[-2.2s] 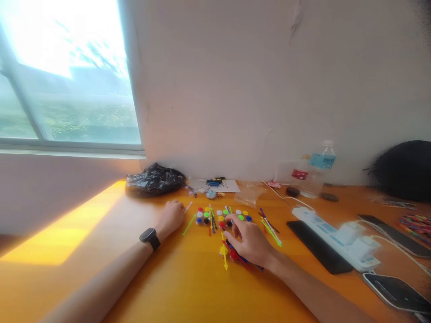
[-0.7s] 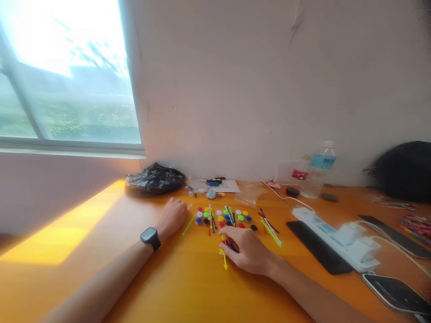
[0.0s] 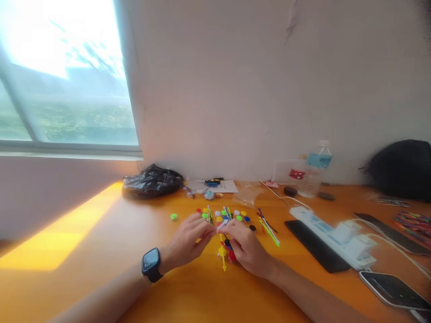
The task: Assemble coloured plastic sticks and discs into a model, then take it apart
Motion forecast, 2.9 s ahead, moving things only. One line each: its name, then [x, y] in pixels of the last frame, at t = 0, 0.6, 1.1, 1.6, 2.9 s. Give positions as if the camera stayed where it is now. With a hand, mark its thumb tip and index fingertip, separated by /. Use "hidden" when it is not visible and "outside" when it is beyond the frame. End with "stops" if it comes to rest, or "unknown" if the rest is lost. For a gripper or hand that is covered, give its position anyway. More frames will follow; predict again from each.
white plastic arrow stick: [219, 228] [226, 238] [211, 224] [207, 231] [213, 229]
left hand: [211, 232]/[213, 235] [215, 245]/[219, 248] [215, 230]/[213, 233] [215, 235]/[223, 229] [218, 234]/[219, 229]
right hand: [231, 237]/[218, 237] [216, 254]/[217, 257] [222, 233]/[221, 238] [221, 235]/[220, 241] [226, 231]/[222, 235]

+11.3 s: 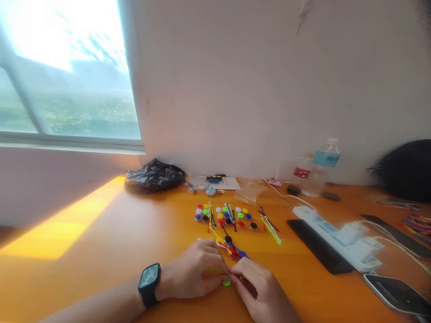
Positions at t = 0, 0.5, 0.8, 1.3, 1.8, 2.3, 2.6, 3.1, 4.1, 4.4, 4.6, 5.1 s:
green plastic arrow stick: [217, 271] [220, 266] [221, 263] [216, 265] stops
green plastic disc: [227, 282] [226, 271] [226, 265] [226, 267] [227, 268] [227, 270] stops
left hand: [228, 277]/[230, 280] [230, 272]/[227, 277] [224, 269]/[225, 274] stops
right hand: [234, 275]/[230, 284] [234, 272]/[229, 281] [237, 272]/[228, 276] [241, 274]/[225, 275] [242, 273]/[228, 278] [240, 270]/[229, 277] [240, 270]/[229, 278] [240, 269]/[228, 277] [240, 271]/[228, 277] [241, 272]/[230, 279] stops

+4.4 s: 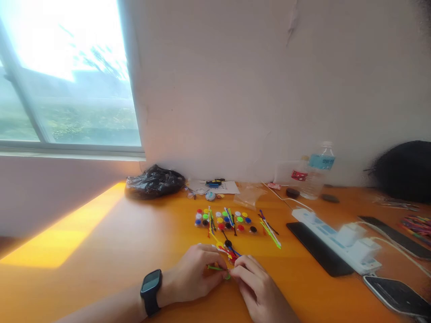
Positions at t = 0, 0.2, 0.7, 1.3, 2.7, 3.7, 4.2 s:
green plastic arrow stick: [217, 268] [217, 269] [216, 269] [216, 269] [217, 270] [221, 250] [221, 254]
green plastic disc: [228, 276] [227, 276] [227, 277] [227, 277] [227, 279] [221, 251] hidden
left hand: [227, 274]/[228, 277] [227, 275]/[230, 280] [226, 276]/[227, 281] [225, 276]/[228, 283] [221, 277]/[226, 284] [218, 252]/[219, 253] [216, 256]/[228, 244]
right hand: [241, 277]/[231, 285] [241, 279]/[231, 286] [239, 278]/[229, 286] [239, 279]/[229, 289] [238, 279]/[231, 292] [239, 276]/[230, 258] [236, 275]/[225, 256]

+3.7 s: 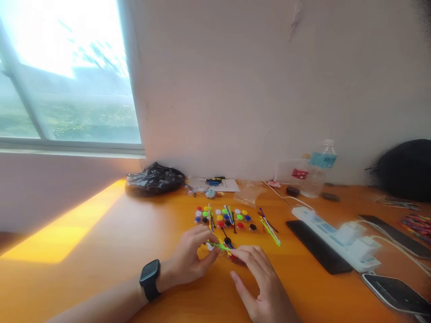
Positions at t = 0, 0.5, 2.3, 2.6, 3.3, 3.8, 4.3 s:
green plastic arrow stick: [220, 247] [220, 251] [212, 255] stops
green plastic disc: [220, 249] hidden [211, 257] stops
small clear plastic bag: [249, 192] [249, 192] [247, 193] [244, 193] [233, 194] [232, 182] [222, 197]
left hand: [217, 249]/[218, 250] [215, 253]/[227, 242] [223, 255]/[227, 248] [224, 230]/[228, 214] [220, 180]/[217, 180] [199, 177]/[202, 168] [216, 190]/[216, 189]
right hand: [238, 273]/[230, 255] [235, 272]/[225, 253] [246, 200]/[250, 200] unknown

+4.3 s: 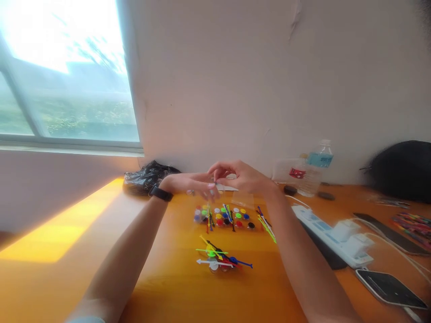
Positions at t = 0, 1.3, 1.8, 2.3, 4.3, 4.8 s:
small clear plastic bag: [222, 196] [217, 195] [219, 192] [215, 188] [209, 185] [197, 183]
left hand: [217, 188]/[216, 187] [214, 189]/[228, 181] [214, 194]/[224, 191] [214, 193]/[226, 182] [211, 195]/[214, 189] [201, 190]/[204, 182]
right hand: [217, 181]/[209, 177] [220, 178]/[217, 180] [223, 178]/[220, 180] [219, 187]/[217, 189] [225, 191]/[212, 182] [211, 255]/[217, 240]

